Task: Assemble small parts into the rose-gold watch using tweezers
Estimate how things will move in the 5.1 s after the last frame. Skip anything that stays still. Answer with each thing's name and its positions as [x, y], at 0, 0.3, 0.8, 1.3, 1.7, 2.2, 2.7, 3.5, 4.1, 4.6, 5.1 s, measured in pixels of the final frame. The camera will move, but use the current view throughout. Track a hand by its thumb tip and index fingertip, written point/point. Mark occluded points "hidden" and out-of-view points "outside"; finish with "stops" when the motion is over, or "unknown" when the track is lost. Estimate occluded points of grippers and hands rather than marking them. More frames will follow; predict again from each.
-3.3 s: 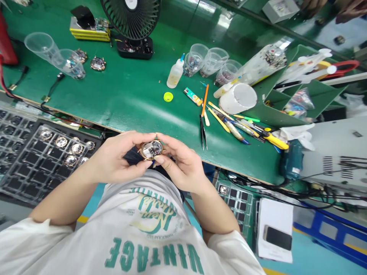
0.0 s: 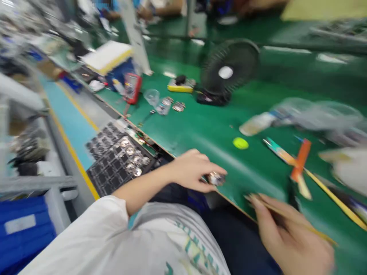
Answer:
rose-gold watch case: [214, 179] [217, 186] stops
yellow bamboo tweezers: [292, 221] [284, 233] [255, 232] [250, 232] [249, 233] [248, 232] [242, 237] [242, 233] [243, 231] [245, 230] [238, 231]
left hand: [215, 189]/[223, 175] [214, 190]/[225, 181] [216, 188]/[225, 180] [216, 189]/[225, 182] [217, 189]/[226, 182] [217, 189]/[223, 182] [216, 190]/[223, 182] [217, 190]/[222, 182] [216, 190]/[224, 183] [215, 190]/[227, 184] [218, 192]/[224, 182]
right hand: [255, 202]/[255, 192] [259, 213]/[257, 208] [234, 216]/[233, 212] [230, 219]/[226, 210] [228, 216]/[227, 209] [231, 216]/[224, 209] [228, 220]/[222, 213] [226, 216]/[219, 206] [230, 214]/[219, 206] [232, 215]/[221, 205] [228, 210]/[216, 202]

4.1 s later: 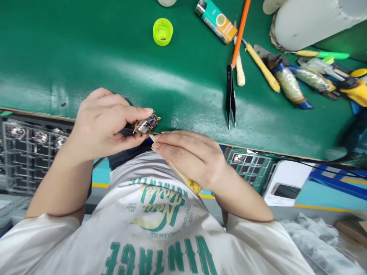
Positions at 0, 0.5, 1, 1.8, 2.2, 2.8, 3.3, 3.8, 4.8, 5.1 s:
yellow bamboo tweezers: [177, 168] [177, 166] [169, 176] [180, 173] [180, 174] [177, 173] [176, 173] [174, 172] [246, 168] [186, 178]
right hand: [163, 154]/[150, 151] [165, 153]/[152, 149] [158, 152]/[146, 148] [163, 156]/[153, 150] [163, 154]/[153, 149] [162, 153]/[151, 149] [162, 152]/[149, 148] [162, 152]/[149, 148] [182, 144]/[184, 142] [164, 155]/[153, 151]

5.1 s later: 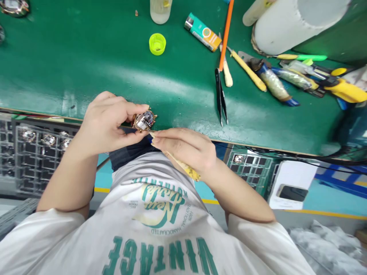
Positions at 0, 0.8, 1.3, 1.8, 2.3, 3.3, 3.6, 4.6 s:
yellow bamboo tweezers: [176, 159] [173, 156] [170, 154] [166, 160] [293, 61] [251, 75] stops
black tweezers: [221, 95] [221, 95] [221, 95] [221, 95] [221, 95] [184, 135] [182, 133] [179, 136]
right hand: [161, 148]/[151, 144] [160, 146]/[148, 142] [158, 144]/[146, 143] [156, 142]/[144, 140] [259, 90]/[262, 82] [158, 133]/[158, 132] [157, 132]/[156, 131] [157, 134]/[156, 136]

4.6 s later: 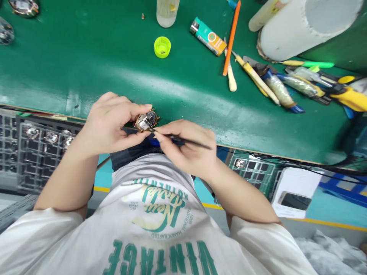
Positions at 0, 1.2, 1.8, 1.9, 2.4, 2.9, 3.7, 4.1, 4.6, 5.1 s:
black tweezers: [182, 140] [182, 135] [182, 136] [181, 136] [180, 137] [180, 138] [181, 135] [180, 136] [181, 136] [188, 135]
right hand: [160, 136]/[158, 138] [158, 132]/[158, 133] [157, 134]/[158, 132] [157, 133]/[158, 132] [156, 134]/[157, 133] [156, 134]/[160, 134] [157, 132]/[159, 131] [157, 133]/[158, 133] [156, 133]/[158, 132] [160, 132]/[163, 130]

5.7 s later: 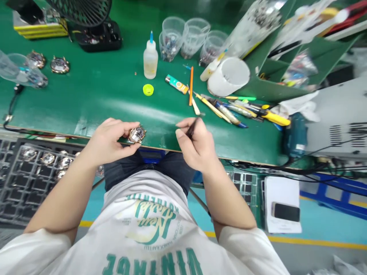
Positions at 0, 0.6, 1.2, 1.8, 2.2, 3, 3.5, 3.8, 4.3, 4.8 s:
rose-gold watch case: [137, 134] [136, 133] [130, 120] [126, 116] [124, 115] [109, 109] [103, 106] [102, 106] [100, 108] [108, 111]
black tweezers: [192, 128] [188, 119] [184, 117] [185, 119] [185, 118] [191, 126] stops
thin metal watch stem: hidden hidden hidden hidden hidden [116, 116] [138, 121] [130, 118] [148, 106] hidden
left hand: [137, 140]/[140, 126] [135, 138]/[141, 126] [133, 129]/[132, 112] [129, 128]/[123, 106] [129, 127]/[121, 105] [121, 123]/[102, 101] [116, 119]/[96, 98] [115, 119]/[94, 96] [111, 115]/[94, 97] [113, 117]/[101, 100]
right hand: [174, 131]/[173, 127] [189, 107]/[194, 106] [183, 115]/[185, 114] [182, 115]/[184, 115] [183, 115]/[185, 115] [104, 114]/[119, 123] [139, 119]/[137, 120] [137, 123]/[129, 119] [153, 110]/[148, 108] unknown

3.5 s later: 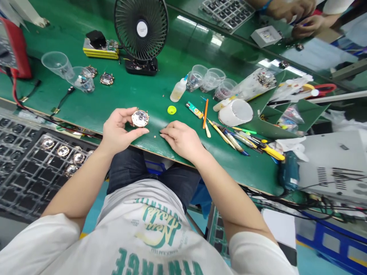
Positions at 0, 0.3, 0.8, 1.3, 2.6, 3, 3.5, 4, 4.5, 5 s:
rose-gold watch case: [140, 118] [139, 117] [137, 118] [140, 121] [146, 124] stops
thin metal watch stem: [160, 134] [154, 130] [175, 125] outside [156, 127] [152, 127] [152, 128] [165, 130] [175, 129] [176, 126]
left hand: [148, 130]/[135, 110] [146, 129]/[133, 109] [145, 126]/[133, 109] [144, 127]/[135, 112] [147, 132]/[145, 115] [148, 132]/[144, 115] stops
right hand: [161, 133]/[159, 132] [160, 135]/[152, 131] [179, 129]/[173, 126] outside [160, 127]/[161, 127] [152, 127]/[152, 127] [154, 128]/[155, 129] [167, 126]/[173, 127] [175, 127]/[177, 130] [177, 127]/[182, 129]

